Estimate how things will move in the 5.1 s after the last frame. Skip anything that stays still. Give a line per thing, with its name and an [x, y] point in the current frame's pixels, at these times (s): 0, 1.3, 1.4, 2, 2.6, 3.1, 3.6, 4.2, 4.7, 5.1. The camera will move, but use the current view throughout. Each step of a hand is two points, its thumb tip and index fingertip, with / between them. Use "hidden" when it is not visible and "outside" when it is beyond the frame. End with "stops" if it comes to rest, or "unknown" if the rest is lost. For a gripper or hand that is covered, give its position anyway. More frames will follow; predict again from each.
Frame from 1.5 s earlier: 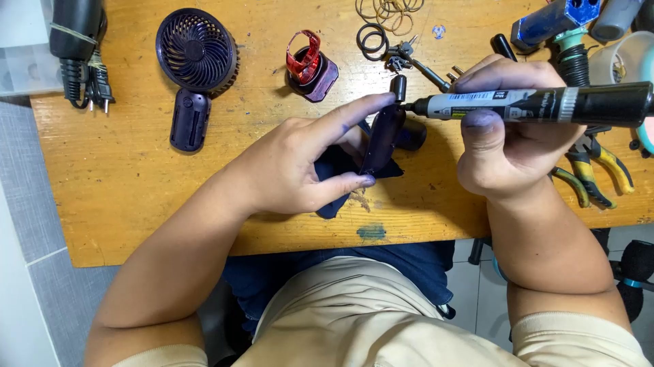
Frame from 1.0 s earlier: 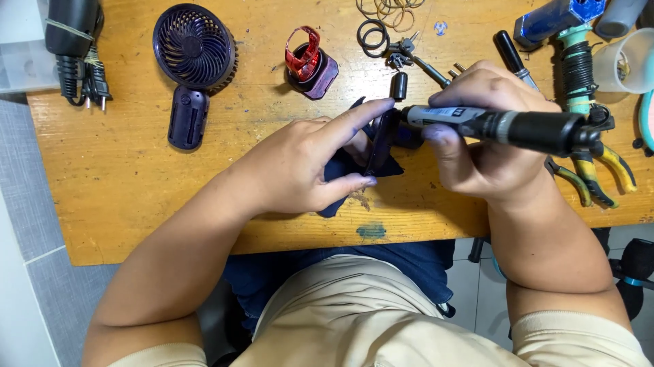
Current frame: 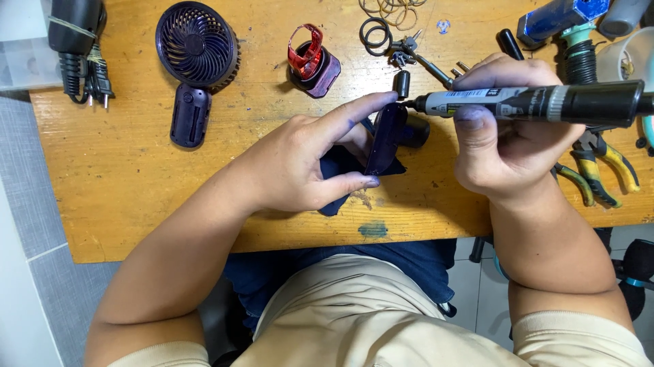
black marker with gray label: [526, 103] [492, 144] [496, 143] [503, 149] [510, 144] [509, 139] [512, 136] [526, 127] [418, 162] [438, 146]
dark purple plastic handle cover: [385, 139] [386, 129] [387, 129] [386, 127] [385, 125] [386, 122] [387, 123] [387, 124] [367, 190] [370, 172]
left hand: [367, 184]/[385, 94] [380, 179]/[382, 83] [380, 179]/[382, 83] [379, 176]/[380, 79] [377, 173]/[380, 78] [378, 175]/[379, 76] [378, 176]/[381, 77] [379, 177]/[381, 76] [335, 211]/[382, 158] [346, 188]/[389, 155]
right hand: [468, 111]/[471, 82] [435, 140]/[440, 103] [441, 139]/[446, 103] [447, 143]/[451, 101] [455, 136]/[457, 103] [447, 140]/[445, 114] [447, 142]/[444, 116] [466, 132]/[453, 100] [398, 206]/[387, 152] [379, 193]/[386, 134]

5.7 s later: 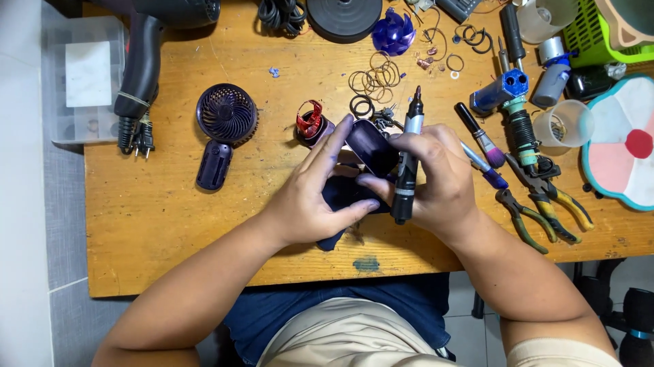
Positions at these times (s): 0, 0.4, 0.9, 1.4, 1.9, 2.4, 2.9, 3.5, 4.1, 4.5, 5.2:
black marker with gray label: [410, 158] [395, 165] [388, 167] [410, 162] [413, 163] [421, 155] [440, 182] stops
dark purple plastic handle cover: [372, 148] [366, 160] [361, 163] [358, 162] [363, 162] [360, 155] stops
left hand: [371, 206]/[348, 121] [369, 206]/[355, 123] [365, 202]/[352, 122] [359, 202]/[352, 122] [359, 205]/[354, 121] [359, 195]/[350, 119] [360, 191]/[349, 121] [358, 191]/[349, 120] stops
right hand: [364, 183]/[397, 141] [368, 197]/[379, 150] [363, 189]/[369, 155] [378, 202]/[394, 152] [382, 202]/[396, 154] [395, 186]/[403, 140] [410, 181]/[408, 157] [408, 184]/[402, 164] [401, 182]/[401, 161] [401, 187]/[399, 169] [403, 186]/[401, 168]

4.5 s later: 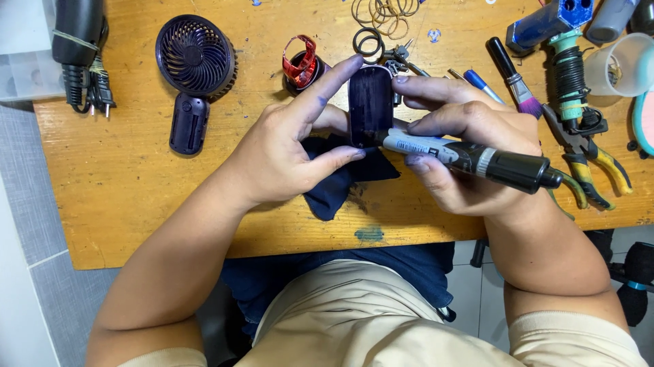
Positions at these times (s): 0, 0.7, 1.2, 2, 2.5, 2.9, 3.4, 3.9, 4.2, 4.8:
black marker with gray label: [464, 156] [468, 153] [476, 152] [465, 153] [475, 147] [479, 147] [476, 146] [470, 149] [479, 142] [470, 154]
right hand: [418, 155]/[415, 130] [421, 154]/[418, 129] [428, 153]/[421, 132] [421, 150]/[420, 131] [431, 148]/[423, 132] [434, 147]/[425, 128] [430, 147]/[425, 129] [423, 147]/[422, 126] [431, 142]/[432, 121] [424, 155]/[422, 145]

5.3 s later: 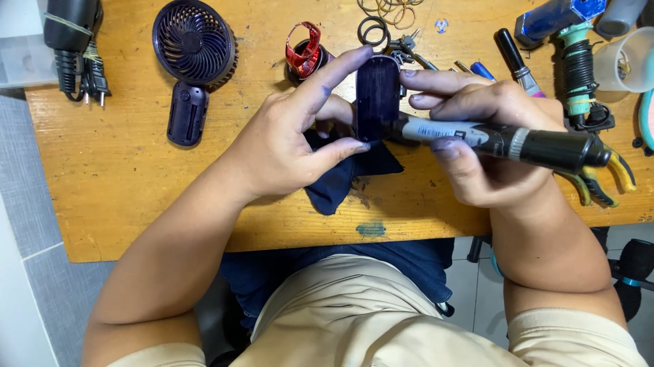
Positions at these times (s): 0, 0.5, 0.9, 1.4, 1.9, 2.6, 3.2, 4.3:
black marker with gray label: [493, 140] [480, 144] [477, 144] [469, 149] [483, 145] [472, 147] [477, 148] [485, 140]
right hand: [443, 137]/[440, 115] [429, 141]/[431, 124] [427, 138]/[431, 116] [418, 148]/[420, 136] [432, 141]/[431, 128] [421, 139]/[428, 126] [426, 148]/[430, 137] [437, 136]/[434, 121]

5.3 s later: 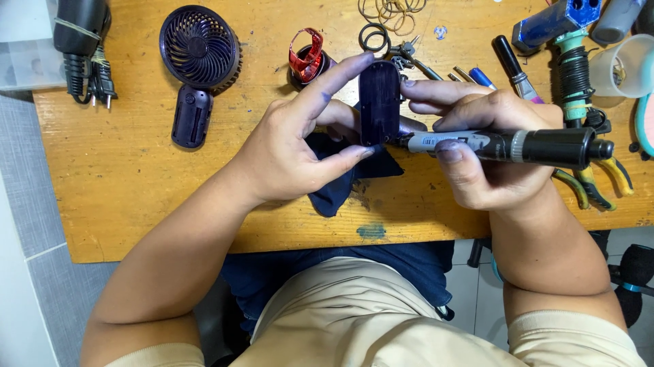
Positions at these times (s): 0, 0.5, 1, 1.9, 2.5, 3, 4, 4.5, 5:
black marker with gray label: [495, 146] [499, 163] [483, 169] [549, 148] outside [203, 356] [501, 103] [491, 134] [492, 130]
dark purple plastic handle cover: [379, 103] [373, 93] [371, 91] [376, 95] [386, 111] [382, 102] [378, 98] [387, 117] [387, 118]
left hand: [366, 154]/[364, 56] [368, 145]/[349, 45] [368, 142]/[343, 43] [368, 144]/[357, 47] [372, 160]/[372, 68] [370, 156]/[367, 56] [366, 149]/[363, 51] [366, 166]/[378, 73] [364, 164]/[380, 72]
right hand: [442, 139]/[442, 132] [456, 153]/[456, 131] [441, 157]/[445, 138] [532, 160]/[456, 142] outside outside [464, 109]/[469, 75] [453, 139]/[448, 110] [449, 142]/[446, 108]

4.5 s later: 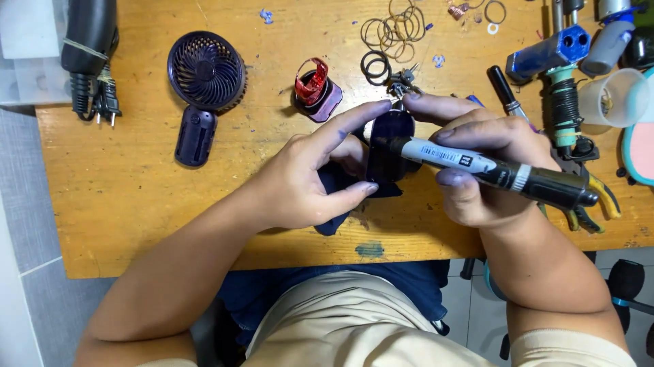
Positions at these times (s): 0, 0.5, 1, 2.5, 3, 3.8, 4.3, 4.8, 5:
black marker with gray label: [488, 169] [489, 164] [487, 164] [460, 194] [455, 195] [487, 157] [495, 147] [482, 164] [471, 181]
dark purple plastic handle cover: [389, 147] [389, 147] [389, 147] [384, 136] [383, 135] [388, 136] [389, 151] [384, 139] [382, 134]
left hand: [368, 190]/[381, 104] [365, 189]/[383, 104] [363, 189]/[381, 103] [373, 184]/[370, 93] [374, 184]/[367, 93] [369, 183]/[375, 95] [362, 190]/[385, 107] [365, 186]/[370, 94] [368, 183]/[368, 90]
right hand: [453, 172]/[447, 143] [448, 174]/[445, 140] [442, 169]/[440, 143] [427, 199]/[429, 157] [419, 200]/[427, 157] [448, 162]/[445, 134] [452, 155]/[444, 130] [440, 171]/[437, 141] [431, 182]/[430, 149]

